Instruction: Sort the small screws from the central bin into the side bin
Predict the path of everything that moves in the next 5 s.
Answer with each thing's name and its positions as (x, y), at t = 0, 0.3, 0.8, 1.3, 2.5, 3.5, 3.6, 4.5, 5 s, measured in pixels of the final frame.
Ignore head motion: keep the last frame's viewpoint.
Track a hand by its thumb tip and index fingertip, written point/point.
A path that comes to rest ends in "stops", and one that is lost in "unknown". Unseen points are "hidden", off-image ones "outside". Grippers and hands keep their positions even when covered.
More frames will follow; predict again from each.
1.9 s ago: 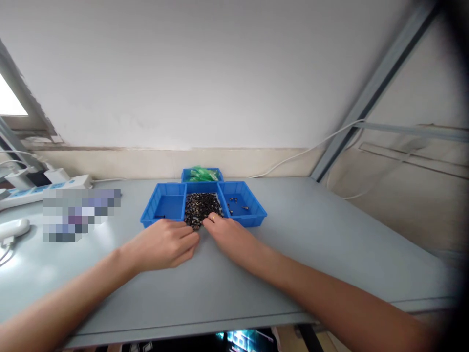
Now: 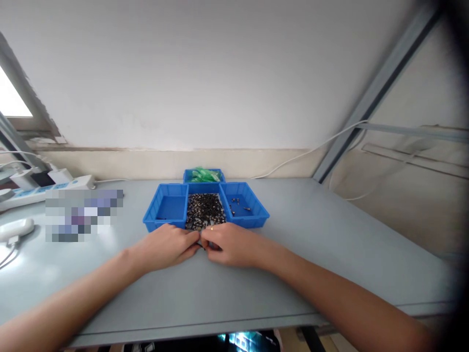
small black screw: (201, 244) (201, 244) (200, 242) (202, 235) hidden (201, 232) stops
left hand: (196, 245)/(194, 248) (196, 246)/(194, 246) (197, 243)/(192, 247) (194, 241)/(193, 242) (198, 236)/(202, 234) (197, 236)/(193, 240) (198, 236)/(197, 239) (194, 242)/(192, 244) (199, 240)/(200, 240)
right hand: (211, 252)/(210, 253) (211, 252)/(210, 253) (211, 251)/(208, 254) (209, 240)/(206, 240) (209, 229)/(210, 240) (208, 233)/(210, 240) (207, 236)/(210, 243) stops

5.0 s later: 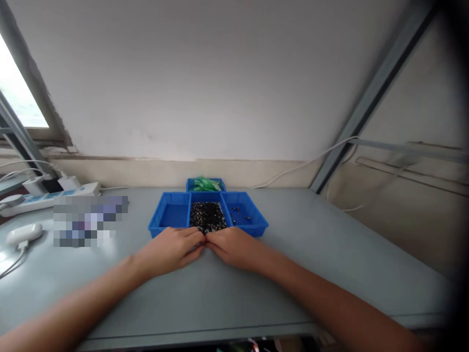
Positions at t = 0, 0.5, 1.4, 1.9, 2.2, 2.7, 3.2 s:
left hand: (202, 248)/(202, 249) (200, 245)/(200, 246) (202, 247)/(200, 248) (203, 251)/(198, 252) (205, 253)/(198, 256) stops
right hand: (209, 245)/(211, 251) (207, 247)/(211, 249) (207, 248)/(209, 252) (206, 250)/(208, 256) (204, 254)/(205, 258) (208, 251)/(213, 253) (211, 252)/(214, 253)

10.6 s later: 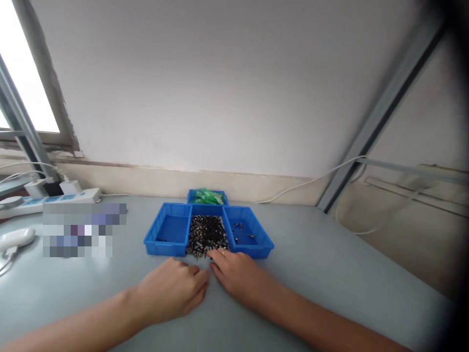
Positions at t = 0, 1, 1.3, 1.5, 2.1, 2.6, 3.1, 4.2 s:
small black screw: hidden (207, 259) (207, 258) (208, 258) (209, 261) (206, 266) (208, 265) (211, 276)
left hand: (202, 287)/(195, 290) (201, 276)/(194, 283) (202, 276)/(194, 284) (201, 276)/(194, 283) (201, 275)/(194, 281) (201, 274)/(195, 278) (202, 271)/(195, 280) (201, 276)/(198, 283)
right hand: (216, 264)/(210, 261) (217, 264)/(214, 265) (218, 265)/(215, 268) (220, 266)/(215, 267) (220, 267)/(215, 269) (218, 270)/(216, 273) (216, 272)/(213, 271) (215, 281)/(216, 282)

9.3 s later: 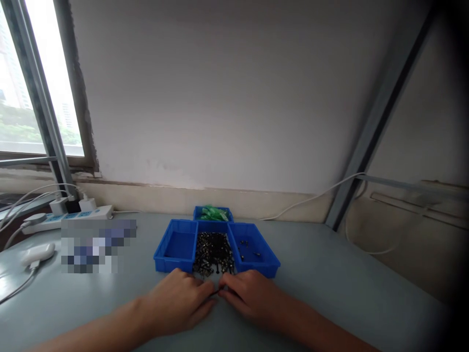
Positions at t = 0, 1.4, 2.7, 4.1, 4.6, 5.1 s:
left hand: (213, 301)/(206, 300) (213, 294)/(208, 298) (210, 295)/(203, 300) (214, 297)/(207, 301) (214, 301)/(210, 301) (210, 307)/(205, 309)
right hand: (224, 293)/(228, 298) (223, 291)/(228, 300) (225, 296)/(231, 302) (223, 302)/(229, 308) stops

